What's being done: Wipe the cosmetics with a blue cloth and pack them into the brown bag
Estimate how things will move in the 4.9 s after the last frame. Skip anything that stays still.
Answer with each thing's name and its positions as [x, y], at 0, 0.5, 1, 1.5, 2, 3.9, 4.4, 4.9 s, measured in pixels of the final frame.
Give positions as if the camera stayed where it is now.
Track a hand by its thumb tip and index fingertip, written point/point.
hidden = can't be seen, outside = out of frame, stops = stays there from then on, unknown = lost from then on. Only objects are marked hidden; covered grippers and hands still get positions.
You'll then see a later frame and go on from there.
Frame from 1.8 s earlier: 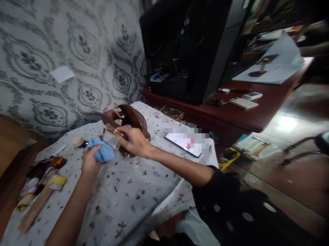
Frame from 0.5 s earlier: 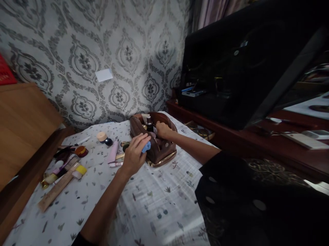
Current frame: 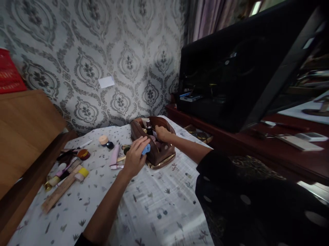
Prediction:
blue cloth: [146, 150] [147, 148] [146, 150] [147, 148] [148, 145] hidden [149, 130] [125, 178]
left hand: [142, 153]/[151, 140] [142, 153]/[151, 140] [143, 151]/[150, 140] [143, 148]/[153, 139] [158, 144]/[154, 142] unknown

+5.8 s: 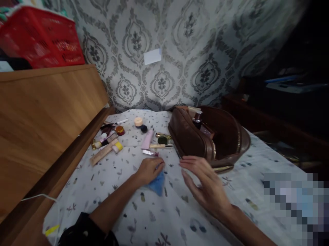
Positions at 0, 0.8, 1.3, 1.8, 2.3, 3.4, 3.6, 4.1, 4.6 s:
blue cloth: [157, 182] [158, 182] [158, 183] [157, 181] [156, 180] [147, 172] [147, 172] [146, 172] [147, 176]
beige cosmetic tube: [159, 146] [159, 146] [156, 148] [153, 149] [153, 153] stops
left hand: [163, 164]/[162, 169] [161, 163]/[161, 167] [162, 166]/[162, 169] [159, 162]/[160, 165] [153, 159]/[153, 147] [143, 149]/[144, 153] [144, 150]/[145, 150] [144, 150]/[145, 150] [146, 153]/[148, 151]
right hand: [183, 169]/[178, 166] [164, 150]/[162, 147] [168, 150]/[164, 145] [161, 155]/[157, 150] [159, 158]/[155, 156] [161, 150]/[162, 150] [161, 149]/[164, 154] [160, 149]/[161, 152] [162, 148]/[163, 150]

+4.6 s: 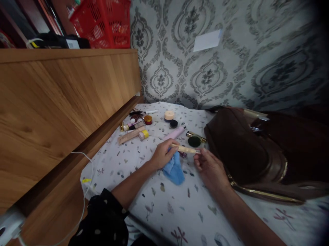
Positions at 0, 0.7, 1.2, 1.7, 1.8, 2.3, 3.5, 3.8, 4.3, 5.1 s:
blue cloth: [174, 169] [153, 148] [136, 136] [138, 134] [138, 134] [145, 135] [175, 164] [179, 167] [174, 167] [176, 169]
beige cosmetic tube: [185, 149] [179, 144] [180, 143] [184, 143] [185, 143] [185, 142] [183, 138] [181, 135] [176, 144] [197, 147]
foundation bottle with black cap: [138, 125] hidden hidden hidden hidden [149, 130] hidden hidden hidden hidden
left hand: [178, 147]/[179, 146] [147, 129]/[151, 127] [140, 122]/[140, 122] [149, 122]/[144, 125] [148, 123]/[144, 125] [155, 123]/[155, 120] [191, 145]/[187, 146] [191, 144]/[184, 143] [186, 149]/[179, 145] [190, 150]/[183, 147]
right hand: [200, 147]/[198, 150] [188, 153]/[186, 149] [189, 158]/[182, 154] [188, 161]/[181, 157] [187, 161]/[180, 157] [188, 161]/[181, 156] [196, 150]/[194, 148] [197, 151]/[190, 150] [202, 149]/[189, 153] [229, 142]/[221, 141]

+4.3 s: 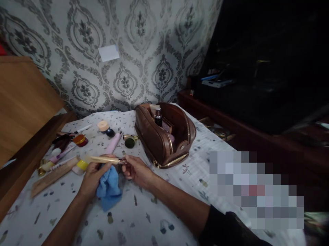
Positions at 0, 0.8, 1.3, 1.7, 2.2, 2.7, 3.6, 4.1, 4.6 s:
blue cloth: [109, 189] [110, 190] [112, 195] [112, 197] stops
beige cosmetic tube: [106, 160] [119, 156] [131, 144] [155, 124] [178, 124] [175, 129] [175, 131] [174, 131] [174, 126]
left hand: [113, 163]/[112, 158] [114, 162]/[114, 159] [120, 165]/[122, 164] [122, 166]/[124, 167] [123, 168]/[125, 170] stops
right hand: [125, 155]/[122, 161] [131, 144]/[131, 143] [143, 132]/[143, 127] [167, 109]/[167, 105] [176, 112]/[175, 113] [173, 119]/[173, 119] [173, 120]/[173, 120] [172, 122]/[171, 119] [174, 114]/[172, 114]

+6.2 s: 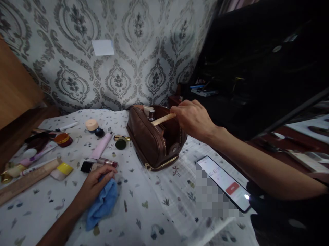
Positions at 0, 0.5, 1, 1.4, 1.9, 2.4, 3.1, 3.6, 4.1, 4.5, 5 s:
blue cloth: [102, 204] [103, 204] [103, 204] [103, 203] [104, 203] [104, 203] [103, 203] [104, 201] [102, 199] [97, 193] [81, 187]
beige cosmetic tube: [164, 119] [184, 105] [169, 123] [169, 126] [169, 127] [168, 129] [167, 129] [167, 126] stops
left hand: [115, 172]/[116, 174] [114, 172]/[116, 174] [114, 172]/[116, 174] [114, 172]/[116, 174] [114, 172]/[116, 175] [115, 172]/[116, 175] [114, 172]/[117, 175] [114, 171]/[117, 174] [112, 169]/[114, 170] [101, 163]/[106, 163] [80, 158]/[85, 153]
right hand: [180, 114]/[173, 117] [167, 113]/[170, 116] [168, 128]/[168, 130] [172, 126]/[169, 128] [172, 120]/[168, 124] [170, 122]/[166, 125] [168, 122]/[165, 123] [142, 178]/[141, 185] [113, 169]/[115, 175] [113, 173]/[114, 177] [112, 174]/[116, 178]

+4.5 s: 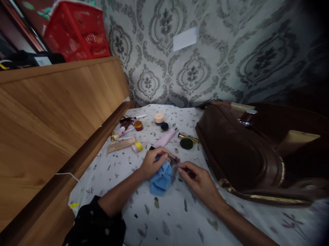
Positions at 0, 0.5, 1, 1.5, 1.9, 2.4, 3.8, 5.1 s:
blue cloth: [161, 178] [149, 166] [134, 130] hidden hidden hidden [187, 171] [159, 164]
slim white tube: [141, 116] [141, 116] [141, 116] [147, 117] [149, 116] hidden hidden [171, 163]
left hand: [169, 155]/[171, 157] [152, 143]/[155, 141] [139, 116]/[138, 115] [143, 119]/[142, 115] [145, 119]/[145, 115] [147, 120]/[147, 119] [183, 170]/[186, 165] [163, 151]/[163, 148]
right hand: [179, 169]/[178, 173] [178, 170]/[179, 175] [179, 169]/[180, 176] [180, 168]/[182, 177] [181, 168]/[182, 177] [180, 168]/[182, 176] [184, 173]/[184, 161] [182, 174]/[183, 170]

